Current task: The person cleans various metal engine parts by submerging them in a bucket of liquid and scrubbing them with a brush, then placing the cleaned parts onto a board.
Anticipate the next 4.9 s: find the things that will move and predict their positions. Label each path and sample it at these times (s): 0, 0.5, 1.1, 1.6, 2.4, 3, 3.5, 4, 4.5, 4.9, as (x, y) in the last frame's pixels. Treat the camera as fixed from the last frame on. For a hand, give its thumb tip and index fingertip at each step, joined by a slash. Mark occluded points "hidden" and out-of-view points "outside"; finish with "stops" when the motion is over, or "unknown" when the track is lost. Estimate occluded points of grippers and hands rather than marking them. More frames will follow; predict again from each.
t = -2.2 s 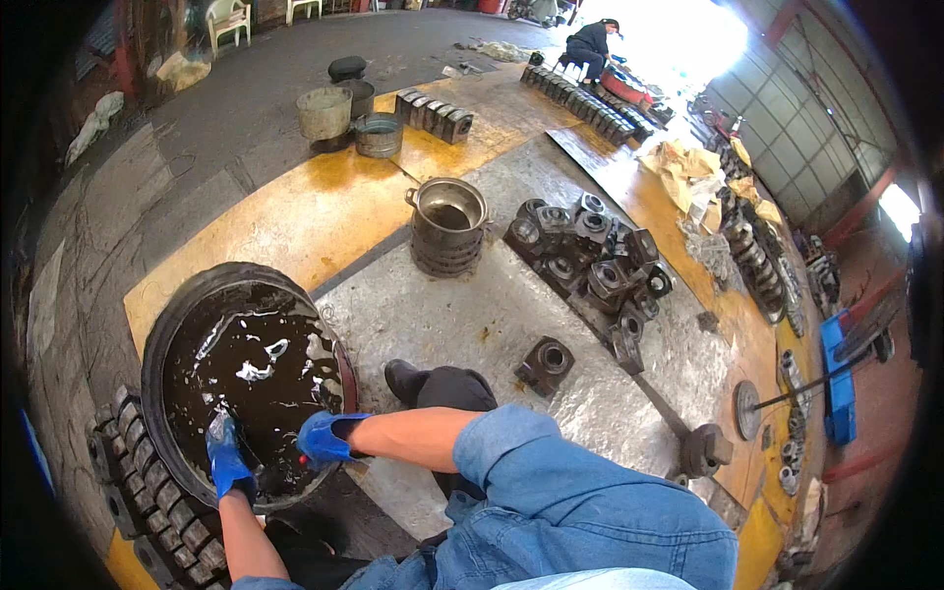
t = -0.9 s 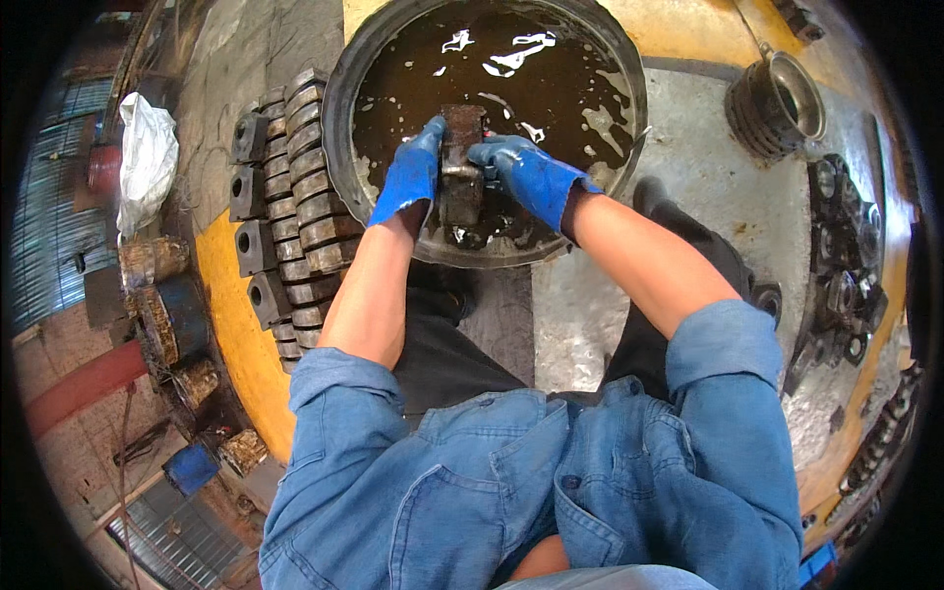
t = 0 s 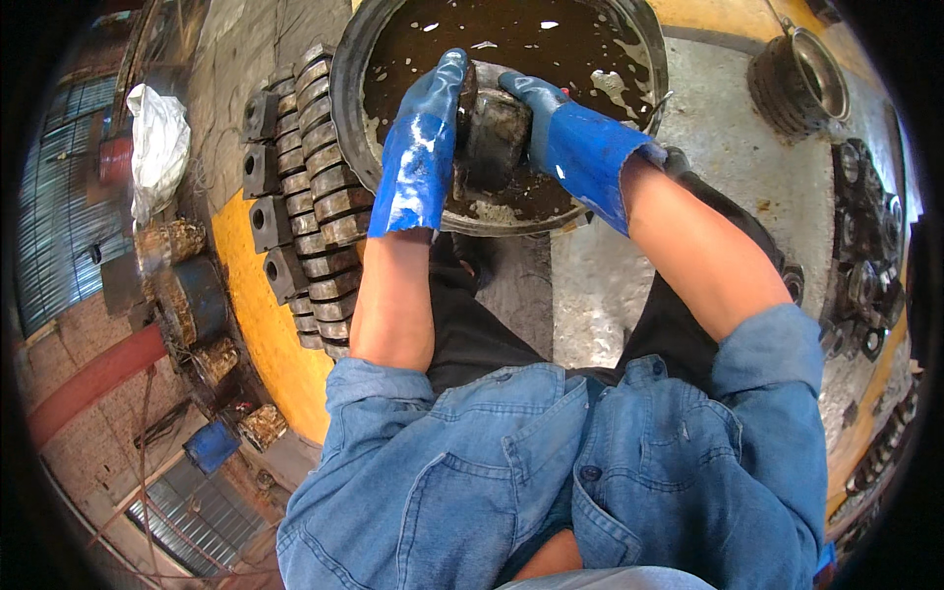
rounded metal block with bore: (493, 130) (458, 117) (461, 103) (476, 117) (616, 77) (875, 236) stops
left hand: (460, 55)/(458, 72) (398, 63)/(416, 68) (385, 55)/(398, 68) (404, 58)/(411, 68) (604, 3)/outside unknown
right hand: (497, 74)/(480, 85) (445, 109)/(444, 109) (412, 130)/(422, 135) (418, 141)/(445, 144) (648, 53)/(623, 21) (819, 45)/(843, 50) (598, 88)/(608, 53) (592, 80)/(595, 43) (602, 103)/(606, 80) (534, 183)/(525, 148)

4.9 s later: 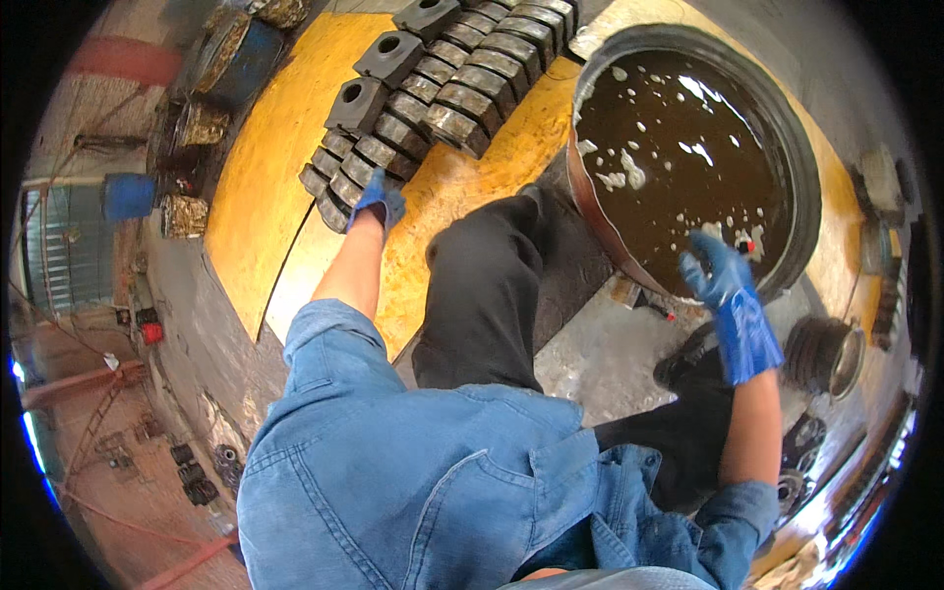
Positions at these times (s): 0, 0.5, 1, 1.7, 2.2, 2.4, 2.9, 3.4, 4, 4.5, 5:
rounded metal block with bore: (457, 130) (457, 130) (477, 122) (482, 191) (476, 152) (493, 106) (750, 147) (776, 155) (773, 139) stops
rounded metal block with bore: (470, 108) (470, 108) (470, 108) (470, 108) (470, 108) (470, 108) (470, 108) (470, 108) (470, 108) (470, 108) (493, 109)
left hand: (378, 163)/(402, 170) (456, 120)/(456, 137) (471, 115)/(471, 135) (464, 178)/(479, 185) (446, 116)/(463, 132) (457, 51)/(474, 77) (755, 72)/(719, 67) (780, 110)/(762, 122) (757, 93)/(741, 100) (474, 45)/(489, 62) (477, 90)/(493, 111)
right hand: (689, 261)/(701, 234) (654, 290)/(667, 260) (656, 292)/(667, 264) (654, 293)/(662, 262) (639, 290)/(647, 273) (645, 279)/(647, 270) (634, 274)/(631, 268) (620, 271)/(620, 269) (646, 273)/(642, 275) (651, 297)/(655, 275) (656, 307)/(660, 278)

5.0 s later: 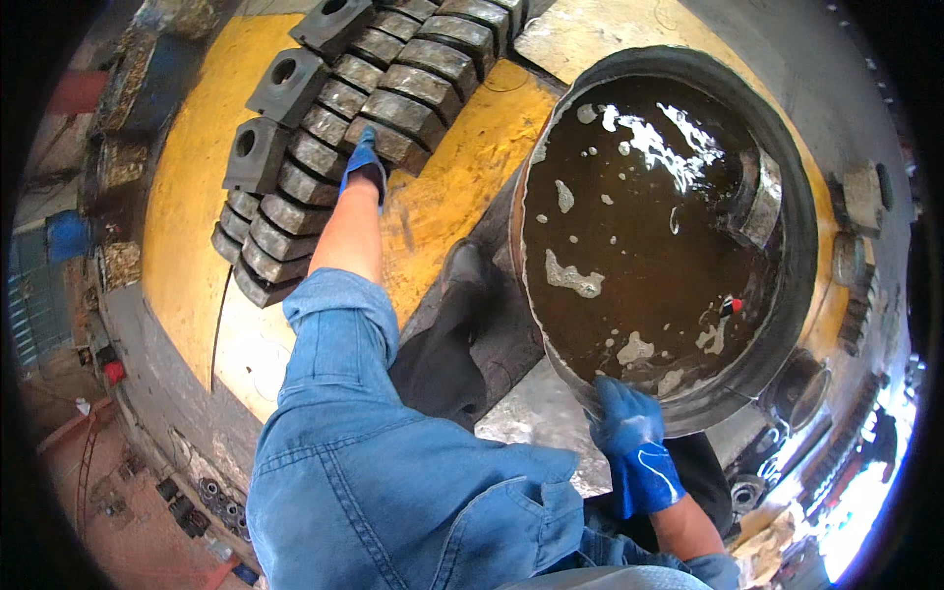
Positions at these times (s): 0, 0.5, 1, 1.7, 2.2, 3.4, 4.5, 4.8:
rounded metal block with bore: (388, 146) (394, 195) (347, 251) (779, 246) (732, 167) stops
rounded metal block with bore: (404, 118) (404, 118) (404, 118) (404, 118) hidden (408, 116) (335, 237) (422, 161)
left hand: (365, 128)/(389, 144) (361, 177)/(385, 184) (323, 203)/(348, 210) (813, 94)/(714, 79) (719, 103)/(704, 122) (385, 102)/(409, 121) (291, 181)/(320, 176) outside/(365, 32)
right hand: (598, 411)/(602, 381) (593, 408)/(595, 387) (587, 392)/(588, 379) (574, 381)/(574, 370) (565, 387)/(565, 378) (595, 421)/(599, 388) (583, 391)/(584, 379) (579, 390)/(581, 373)

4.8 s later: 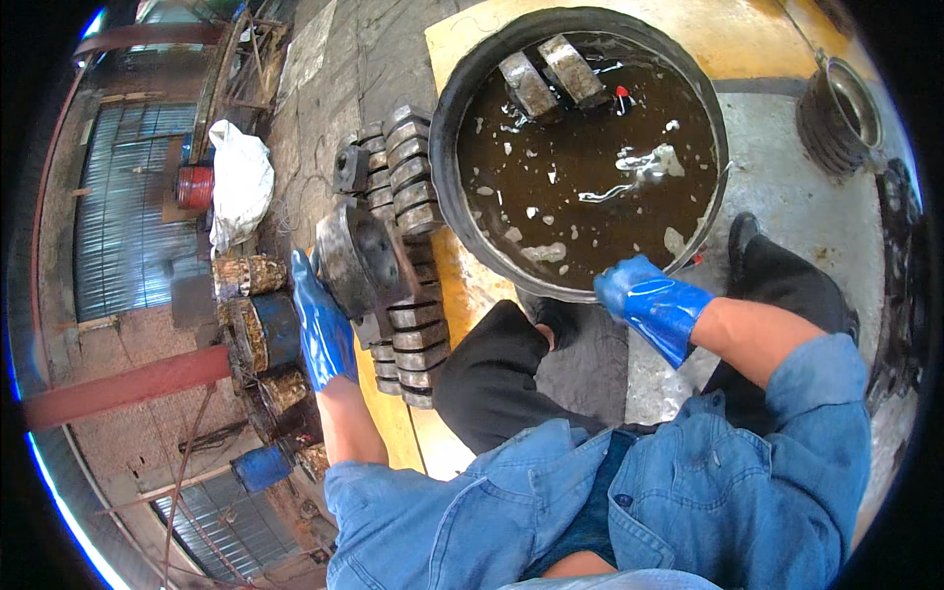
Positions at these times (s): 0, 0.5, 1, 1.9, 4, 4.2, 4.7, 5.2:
rounded metal block with bore: (363, 261) (490, 125) (487, 114) stops
rounded metal block with bore: (419, 220) hidden hidden (434, 219) (479, 169) (477, 163) stops
left hand: (298, 251)/(332, 240) (436, 100)/(473, 101) (454, 105)/(471, 108) (409, 222)/(435, 217) (437, 157)/(465, 146) (439, 163)/(464, 149) (447, 153)/(469, 149) (379, 222)/(393, 218)
right hand: (617, 303)/(612, 291) (604, 309)/(604, 303) (611, 307)/(609, 300) (635, 312)/(617, 291) (611, 301)/(610, 295) (612, 303)/(609, 293) (618, 295)/(616, 288) (627, 305)/(619, 283)

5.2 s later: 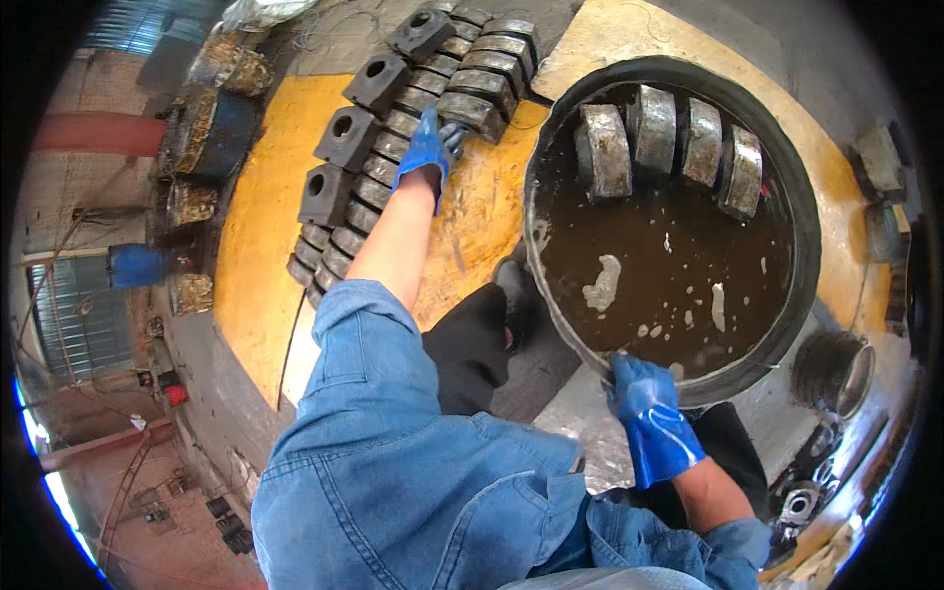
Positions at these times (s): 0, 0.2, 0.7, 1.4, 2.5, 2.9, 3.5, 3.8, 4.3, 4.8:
rounded metal block with bore: (470, 117) (470, 117) (478, 114) (466, 241) (397, 203) (631, 268) (679, 268) (656, 250) (664, 254) (664, 254)
left hand: (432, 105)/(445, 110) (450, 120)/(462, 135) (466, 105)/(478, 118) (447, 240)/(453, 244) (333, 145)/(374, 151) (570, 157)/(586, 174) (665, 223)/(667, 238) (646, 218)/(645, 226) (610, 157)/(616, 163) (462, 109)/(472, 123)
right hand: (614, 385)/(620, 360) (619, 391)/(620, 366) (622, 408)/(621, 374) (618, 391)/(620, 367) (604, 367)/(605, 354) (601, 360)/(604, 353) (598, 366)/(601, 357) (606, 371)/(607, 357) (616, 375)/(620, 356) (619, 387)/(620, 363)

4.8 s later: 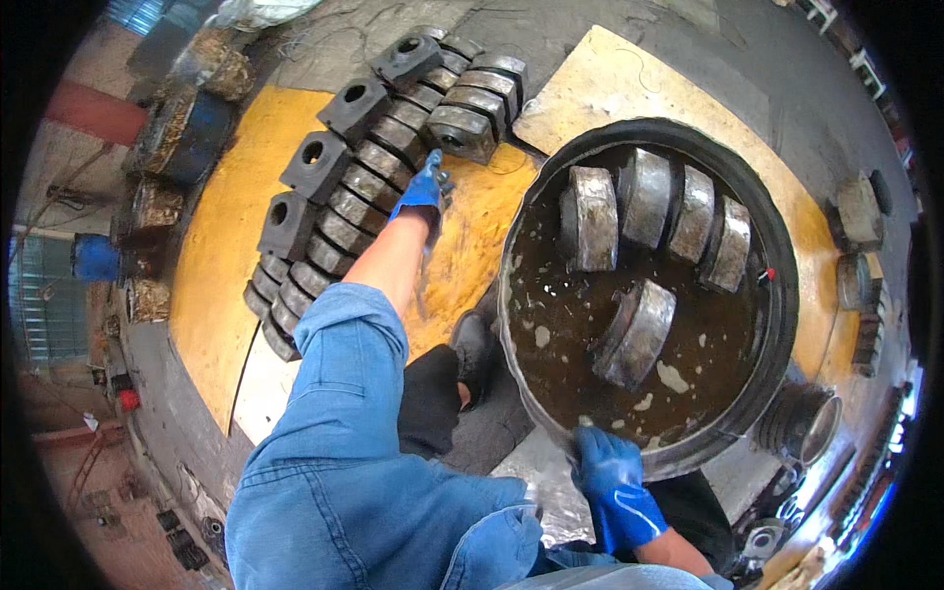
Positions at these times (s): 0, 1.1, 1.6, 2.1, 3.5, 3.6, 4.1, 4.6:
rounded metal block with bore: (460, 133) (431, 235) (402, 323) (389, 307) (687, 366) (679, 362) (678, 337) (672, 338)
left hand: (432, 150)/(441, 165) (395, 222)/(415, 220) (380, 312)/(399, 319) (362, 278)/(387, 289) (697, 346)/(693, 352) (692, 345)/(684, 351) (692, 355)/(690, 353) (690, 293)/(682, 260)
right hand: (582, 454)/(583, 431) (588, 462)/(586, 432) (579, 454)/(583, 430) (569, 443)/(570, 429) (724, 387)/(694, 370) (718, 377)/(687, 365) (703, 356)/(673, 348) (677, 360)/(690, 353)

